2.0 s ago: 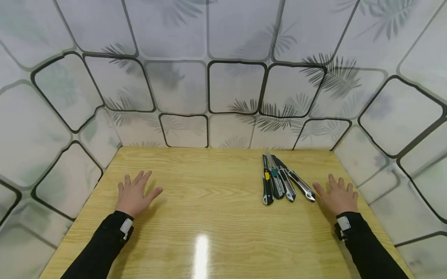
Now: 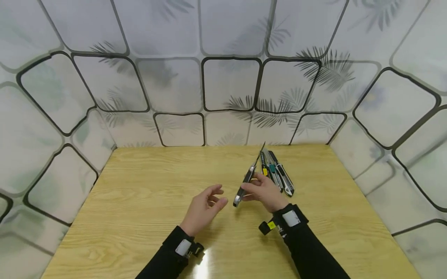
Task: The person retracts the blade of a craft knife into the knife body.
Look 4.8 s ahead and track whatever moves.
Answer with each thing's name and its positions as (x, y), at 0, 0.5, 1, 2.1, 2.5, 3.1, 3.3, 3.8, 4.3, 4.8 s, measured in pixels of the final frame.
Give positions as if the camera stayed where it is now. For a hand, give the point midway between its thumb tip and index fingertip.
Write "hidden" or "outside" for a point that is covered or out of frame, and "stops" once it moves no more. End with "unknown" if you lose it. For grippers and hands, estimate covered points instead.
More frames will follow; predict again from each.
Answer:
silver and black craft knife: (244, 185) (237, 192) (235, 195) (231, 194) stops
left hand: (225, 192) (235, 205) (235, 211) (234, 212) (234, 212) (234, 212) (234, 212) (234, 210) (222, 198) (224, 203)
right hand: (245, 181) (235, 180) (233, 182) (228, 187) (226, 188) (227, 191) (227, 192) stops

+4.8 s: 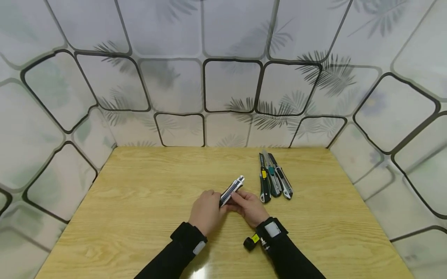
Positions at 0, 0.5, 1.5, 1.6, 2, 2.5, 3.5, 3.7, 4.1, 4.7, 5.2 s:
silver and black craft knife: (229, 194) (183, 169) (180, 172) stops
silver and black craft knife: (284, 182) (284, 182) (284, 182) (284, 183) (286, 184) (267, 181) (230, 199) stops
left hand: (222, 204) (184, 179) (199, 197) (201, 199) (205, 201) (222, 200) (227, 217) stops
right hand: (229, 193) (230, 193) (288, 176) (286, 177) (287, 179) (268, 173) (231, 186) (230, 187) (227, 189) (224, 191) (224, 194)

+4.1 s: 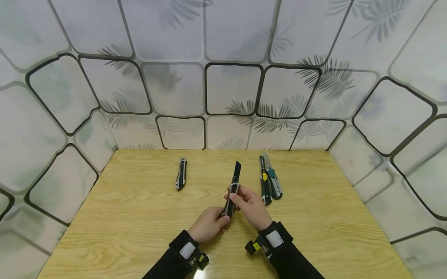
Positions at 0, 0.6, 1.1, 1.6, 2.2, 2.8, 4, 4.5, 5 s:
silver and black craft knife: (231, 201) (229, 201) (229, 200) (228, 199) (229, 195) (207, 172) (200, 175) stops
left hand: (229, 220) (229, 220) (229, 219) (228, 219) (230, 210) (207, 184) (227, 202) (228, 205) (230, 208)
right hand: (229, 191) (226, 193) (225, 196) (225, 197) (226, 196) (237, 190) (276, 181) (277, 185) (279, 186)

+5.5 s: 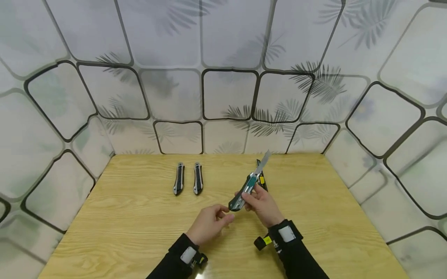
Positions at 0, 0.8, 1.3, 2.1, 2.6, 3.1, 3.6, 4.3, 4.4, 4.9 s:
teal and silver craft knife: (244, 193) (235, 203) (235, 204) (234, 206) (233, 207) (233, 207) (234, 208) (234, 208) (234, 208) (237, 205)
left hand: (232, 214) (227, 217) (227, 219) (227, 220) (227, 221) (227, 222) (227, 223) (228, 221) (228, 220) (233, 213)
right hand: (243, 190) (241, 191) (241, 192) (236, 196) (234, 199) (232, 201) (232, 206) (233, 203) stops

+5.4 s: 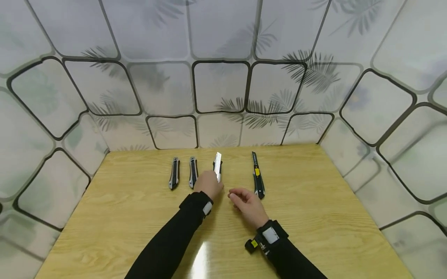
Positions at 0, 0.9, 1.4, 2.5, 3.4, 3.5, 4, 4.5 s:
black and yellow craft knife: (258, 181) (257, 179) (258, 180) (237, 181) (226, 179) (226, 180) (226, 181) (233, 176)
left hand: (218, 185) (222, 186) (229, 200) (233, 202) (227, 201) (226, 200) (226, 201) (229, 204)
right hand: (230, 193) (257, 176) (256, 183) (239, 169) (226, 184) (225, 185) (225, 187) (232, 179)

